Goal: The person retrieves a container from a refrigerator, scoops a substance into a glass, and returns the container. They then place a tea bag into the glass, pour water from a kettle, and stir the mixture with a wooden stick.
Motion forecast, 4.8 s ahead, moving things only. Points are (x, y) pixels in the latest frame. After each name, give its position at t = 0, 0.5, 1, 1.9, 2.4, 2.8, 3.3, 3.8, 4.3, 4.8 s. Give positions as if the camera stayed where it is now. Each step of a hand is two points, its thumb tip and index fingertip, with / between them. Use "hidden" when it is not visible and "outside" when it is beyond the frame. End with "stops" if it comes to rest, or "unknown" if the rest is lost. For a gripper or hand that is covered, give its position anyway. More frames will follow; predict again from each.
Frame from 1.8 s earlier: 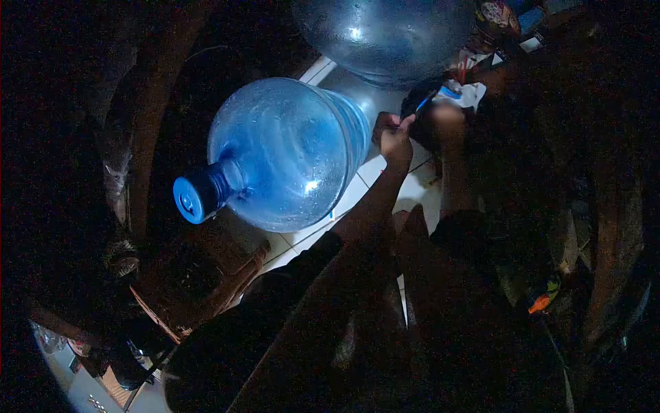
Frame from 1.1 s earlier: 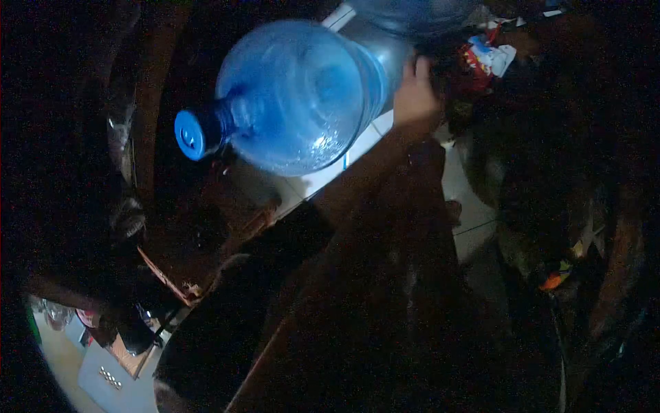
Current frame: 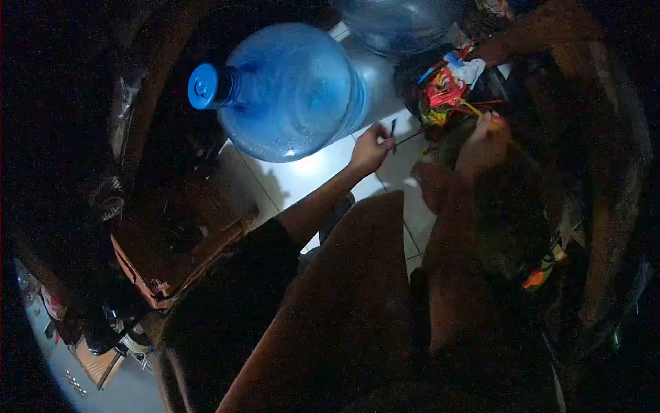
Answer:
yellow wrapper strip: (470, 107) (474, 44) hidden hidden hidden hidden hidden hidden hidden hidden
left hand: (391, 139)/(384, 137) (435, 92)/(422, 79) (81, 220)/(126, 225) unknown
right hand: (477, 110)/(486, 111) (443, 163)/(455, 153) (545, 394)/(563, 372) unknown

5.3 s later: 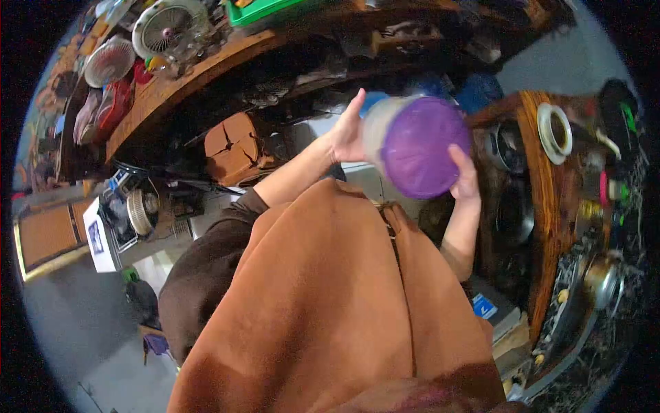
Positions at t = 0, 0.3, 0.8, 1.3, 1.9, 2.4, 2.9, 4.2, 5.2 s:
clear plastic container: (392, 136) (322, 79) (261, 62) (218, 81) (211, 66) (214, 68) (207, 69) (218, 68) (156, 101)
round purple lid: (426, 147) (337, 48) (237, 4) (240, 10) (186, 27) stops
metal spoon: hidden hidden hidden hidden hidden hidden hidden (231, 35) (176, 65)
left hand: (363, 92)/(395, 110) (298, 68)/(332, 65) (216, 70)/(252, 54) (192, 81)/(224, 56) (166, 102)/(185, 69) (172, 112)/(185, 80) (173, 111)/(185, 77) (178, 106)/(194, 78) (137, 134)/(149, 111)
right hand: (457, 142)/(447, 126) (316, 88)/(332, 45) (257, 23)/(262, 8) outside/(252, 1) outside outside outside (230, 14)/(231, 24) (173, 41)/(174, 50)

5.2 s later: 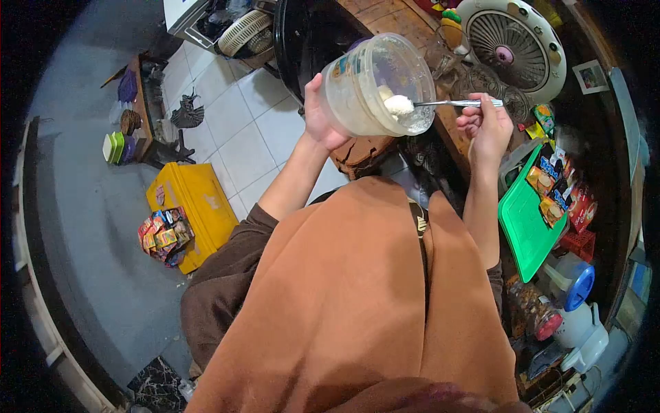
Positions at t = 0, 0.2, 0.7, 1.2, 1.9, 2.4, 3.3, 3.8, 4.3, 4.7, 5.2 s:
clear plastic container: (377, 87) (382, 74) (394, 46) (392, 66) (389, 95) (402, 91) (398, 106) (396, 114) (393, 118) (416, 116) (431, 106)
metal spoon: (443, 103) (458, 80) (486, 52) (492, 56) (438, 114) (457, 112) (487, 84) (449, 124) (445, 139) (473, 132) (536, 119)
right hand: (486, 94)/(470, 94) (504, 77)/(488, 75) (524, 61)/(512, 58) (522, 60)/(510, 60) (462, 101)/(449, 105) (491, 103)/(478, 104) (508, 84)/(503, 82) (472, 117)/(461, 118) (476, 129)/(462, 130) (514, 130)/(501, 127) (566, 141)/(558, 133)

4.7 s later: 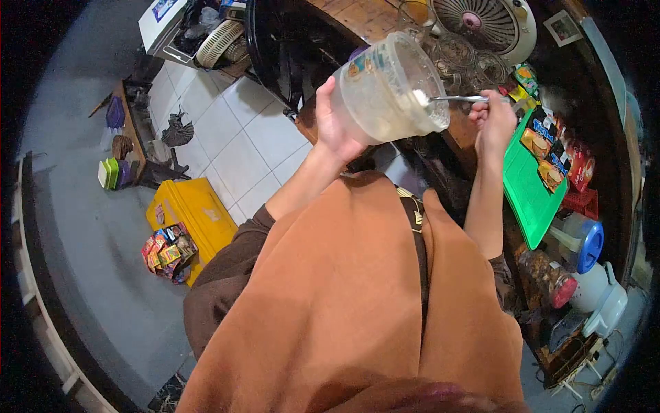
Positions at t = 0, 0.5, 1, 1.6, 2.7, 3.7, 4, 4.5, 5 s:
clear plastic container: (390, 89) (404, 78) (370, 97) (346, 118) (374, 345) (366, 408) (338, 378) (292, 372) hidden
round purple lid: (360, 53) (360, 53) (360, 53) (364, 110) (362, 392) outside (329, 403) hidden hidden
metal spoon: (454, 99) (517, 80) (474, 94) hidden hidden hidden hidden hidden hidden
gray refrigerator door: hidden hidden hidden hidden (292, 401) (282, 377) (274, 373) (267, 361) (282, 355)
left hand: (329, 75)/(375, 66) (345, 60)/(388, 55) (315, 90)/(357, 83) (312, 99)/(356, 93) (404, 342)/(409, 330) outside/(380, 411) (342, 394)/(344, 382) (287, 386)/(288, 379) (324, 394)/(316, 397)
right hand: (494, 91)/(481, 90) (551, 97)/(542, 90) (466, 97)/(483, 95) (369, 166)/(364, 123) (370, 376)/(383, 367) (323, 408)/(304, 408) (331, 386)/(315, 392) (321, 380)/(317, 389) (228, 382)/(219, 384)

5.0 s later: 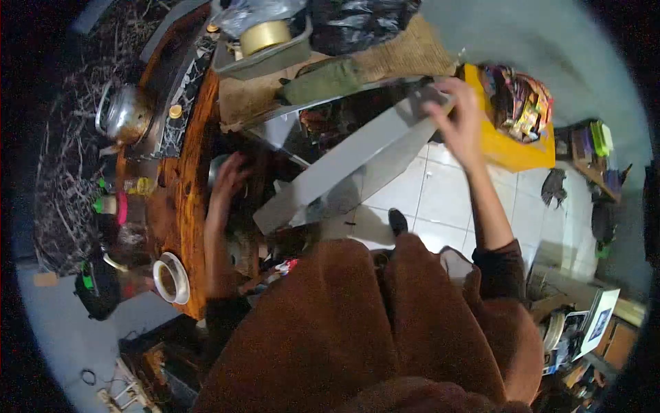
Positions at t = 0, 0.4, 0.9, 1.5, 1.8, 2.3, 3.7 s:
gray refrigerator door: (356, 165) (365, 142) (315, 148) (343, 144) (343, 144) (343, 144) hidden
yellow spray bottle: (409, 35) (409, 35) (409, 35) (435, 181) (499, 121) (404, 35) hidden
left hand: (260, 187)/(261, 168) (260, 150)/(238, 140) (184, 170)/(169, 167) (264, 134)/(248, 129) (345, 129)/(326, 113) (282, 193)/(252, 187) outside
right hand: (426, 107)/(436, 86) (375, 144)/(378, 124) (441, 179)/(441, 178) (434, 188)/(440, 186) (484, 127)/(498, 120) (395, 41)/(412, 27) outside

